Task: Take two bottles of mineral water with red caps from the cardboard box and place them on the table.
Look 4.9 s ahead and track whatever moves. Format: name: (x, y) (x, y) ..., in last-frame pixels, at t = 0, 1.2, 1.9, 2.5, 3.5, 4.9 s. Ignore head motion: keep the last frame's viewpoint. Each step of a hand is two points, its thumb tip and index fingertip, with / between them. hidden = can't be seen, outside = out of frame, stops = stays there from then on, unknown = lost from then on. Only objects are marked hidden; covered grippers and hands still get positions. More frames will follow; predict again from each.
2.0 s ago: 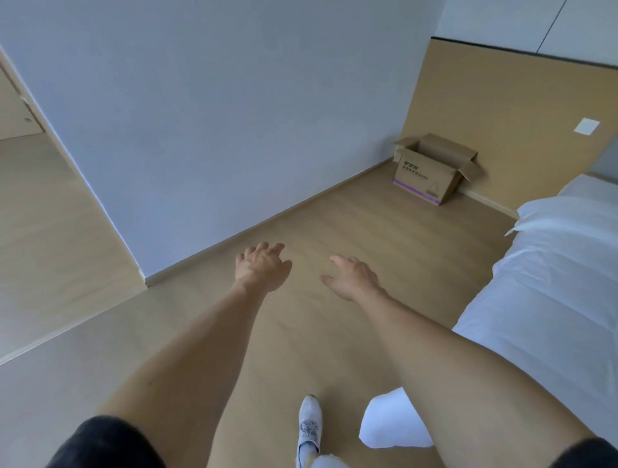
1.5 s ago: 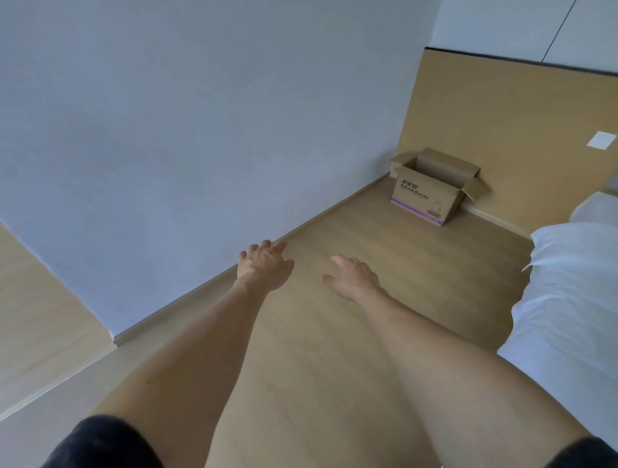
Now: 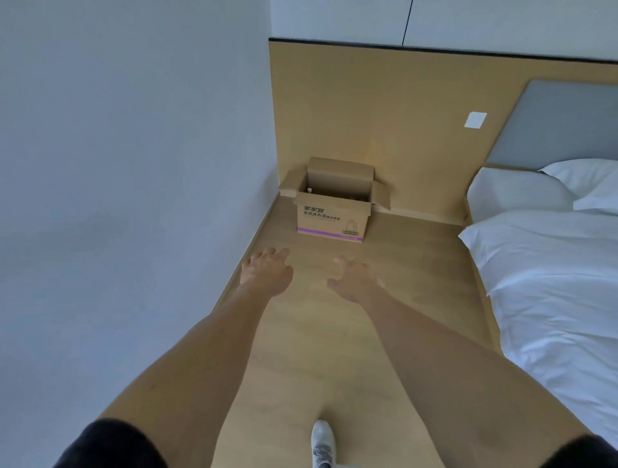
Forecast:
left hand: (286, 265)/(288, 249) (306, 141)/(311, 139) (332, 128)/(333, 127) (331, 155)/(331, 156) (339, 206)/(340, 204) (344, 201)/(344, 197)
right hand: (326, 279)/(336, 260) (330, 151)/(338, 152) (346, 133)/(352, 134) (348, 159)/(355, 162) (352, 201)/(358, 201) (352, 200)/(355, 198)

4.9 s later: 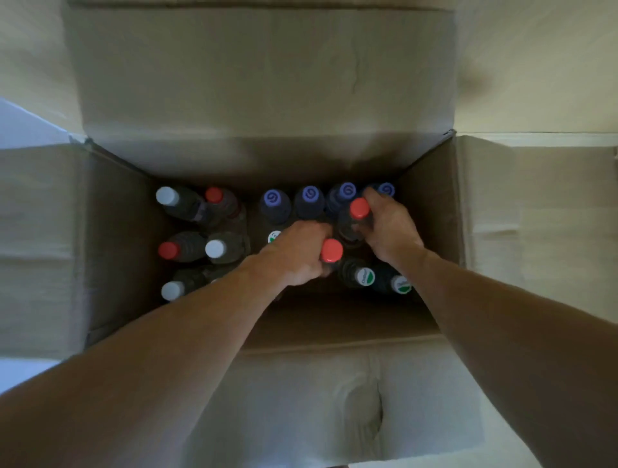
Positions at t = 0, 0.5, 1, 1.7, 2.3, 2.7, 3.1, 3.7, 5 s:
red-capped water bottle: (326, 255) (249, 201) hidden hidden hidden hidden hidden hidden hidden
red-capped water bottle: (353, 222) (366, 200) hidden hidden hidden hidden hidden hidden hidden
left hand: (330, 269)/(328, 251) (282, 165)/(285, 147) unknown
right hand: (354, 225)/(361, 198) (387, 174)/(382, 131) unknown

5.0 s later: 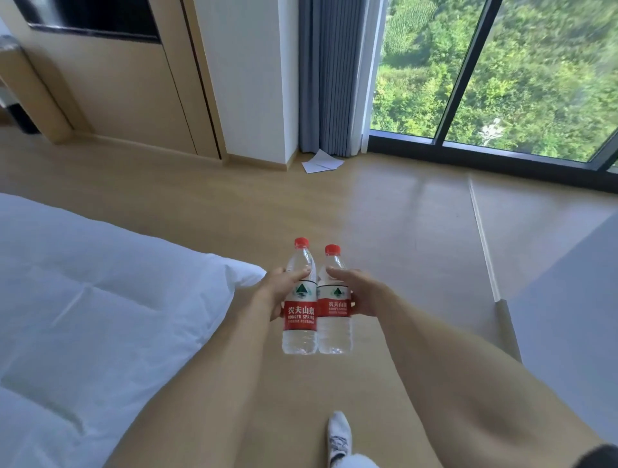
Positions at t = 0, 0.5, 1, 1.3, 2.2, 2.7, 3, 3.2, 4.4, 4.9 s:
red-capped water bottle: (300, 300) (321, 225) (296, 179) (272, 152) (221, 117) (168, 111) (136, 102) (122, 102) (51, 85) (10, 79)
red-capped water bottle: (334, 303) (347, 229) (317, 179) (291, 152) (234, 115) (182, 106) (150, 97) (136, 97) (64, 82) (24, 76)
left hand: (313, 270)/(305, 274) (331, 202)/(323, 208) (301, 159)/(296, 168) (275, 133)/(270, 143) (219, 100)/(213, 114) (164, 98)/(161, 107) (132, 89)/(129, 98) (118, 89)/(114, 98) (46, 75)/(44, 81) (5, 69)/(3, 76)
right hand: (321, 271)/(324, 283) (337, 204)/(336, 217) (307, 160)/(310, 171) (281, 135)/(285, 146) (222, 103)/(226, 112) (168, 95)/(172, 104) (136, 87)/(141, 95) (122, 87)/(127, 96) (49, 72)/(57, 82) (8, 66)/(18, 75)

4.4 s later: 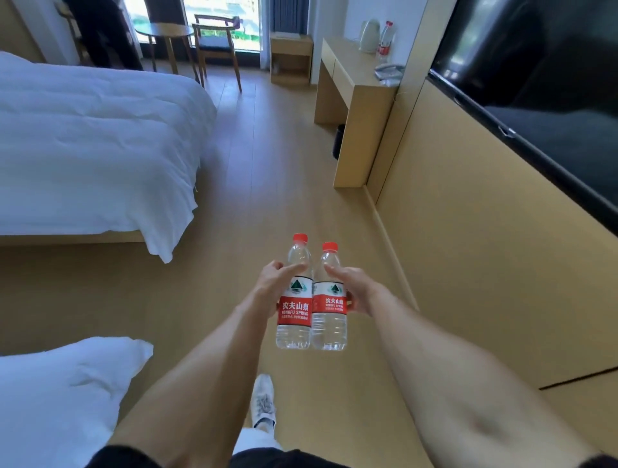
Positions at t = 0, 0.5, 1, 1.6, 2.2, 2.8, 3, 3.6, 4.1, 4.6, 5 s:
red-capped water bottle: (295, 294) (279, 210) (271, 168) (276, 123) (284, 88) (293, 60) (299, 48) (322, 38) (344, 35) (365, 41) (378, 44)
red-capped water bottle: (329, 299) (304, 211) (292, 165) (294, 120) (297, 86) (304, 58) (310, 46) (330, 41) (346, 32) (369, 41) (381, 45)
left hand: (310, 267)/(296, 271) (287, 181)/(278, 186) (278, 137)/(269, 146) (283, 95)/(276, 103) (288, 65)/(284, 72) (298, 41)/(294, 45) (304, 31)/(300, 33) (325, 25)/(324, 27) (345, 25)/(347, 25) (364, 34)/(369, 31) (375, 38)/(381, 35)
right hand: (320, 268)/(323, 279) (295, 180)/(300, 194) (285, 138)/(288, 152) (288, 96)/(289, 108) (293, 64)/(297, 75) (301, 39)/(304, 49) (307, 26)/(309, 38) (328, 29)/(332, 32) (344, 20)/(352, 28) (368, 34)/(375, 35) (379, 38)/(388, 39)

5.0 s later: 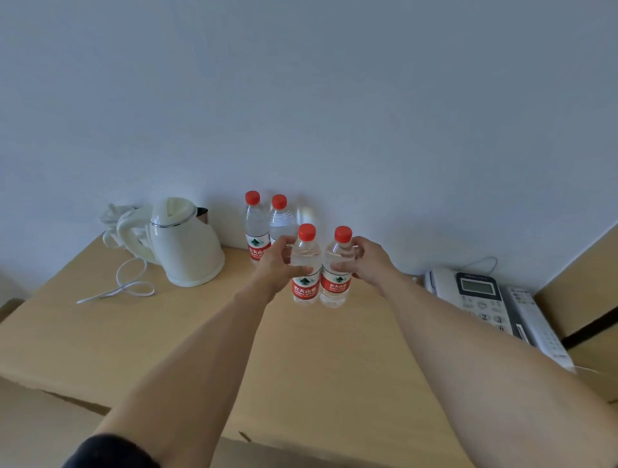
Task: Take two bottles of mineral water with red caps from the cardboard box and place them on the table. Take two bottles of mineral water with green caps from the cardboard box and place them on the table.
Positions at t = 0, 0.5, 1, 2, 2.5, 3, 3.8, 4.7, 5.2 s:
red-capped water bottle: (305, 266) (313, 265) (311, 266) (313, 245) (315, 244) (315, 250) (315, 250) (315, 250) hidden
red-capped water bottle: (337, 269) (341, 267) (339, 268) (337, 252) (337, 246) (337, 248) (337, 248) (337, 248) hidden
left hand: (310, 273)/(299, 247) (310, 264)/(301, 238) (315, 234)/(312, 207) (311, 210)/(310, 195) (312, 210)/(307, 195) (309, 214)/(310, 191) (324, 210)/(315, 198) outside unknown
right hand: (330, 267)/(342, 246) (330, 262)/(343, 245) (330, 253)/(344, 238) (334, 233)/(343, 227) (334, 227)/(344, 223) (343, 233)/(345, 208) (343, 237)/(354, 212) outside unknown

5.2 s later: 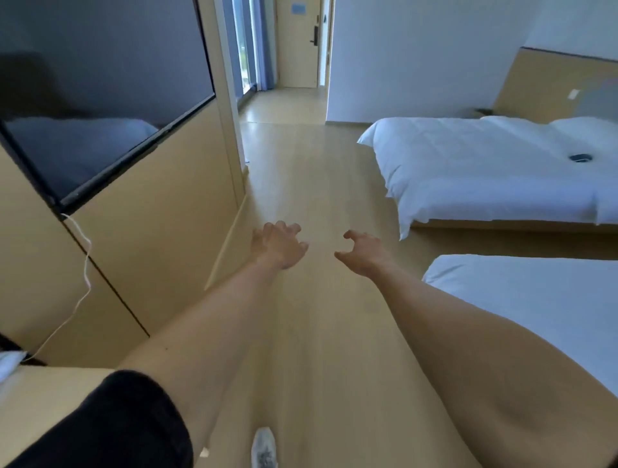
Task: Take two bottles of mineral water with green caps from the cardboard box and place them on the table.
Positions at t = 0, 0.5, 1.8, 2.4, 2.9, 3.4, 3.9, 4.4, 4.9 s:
left hand: (305, 241)/(296, 230) (309, 183)/(304, 179) (306, 124)/(303, 122) (298, 107)/(296, 107) (302, 101)/(300, 102) (309, 88)/(306, 88) (311, 85)/(309, 86) (313, 79)/(312, 79) (322, 73)/(321, 73)
right hand: (336, 252)/(345, 236) (330, 192)/(341, 184) (317, 126)/(323, 124) (312, 109)/(318, 108) (313, 104)/(319, 104) (318, 91)/(322, 92) (320, 86)/(324, 87) (319, 77)/(323, 78) (326, 75)/(330, 76)

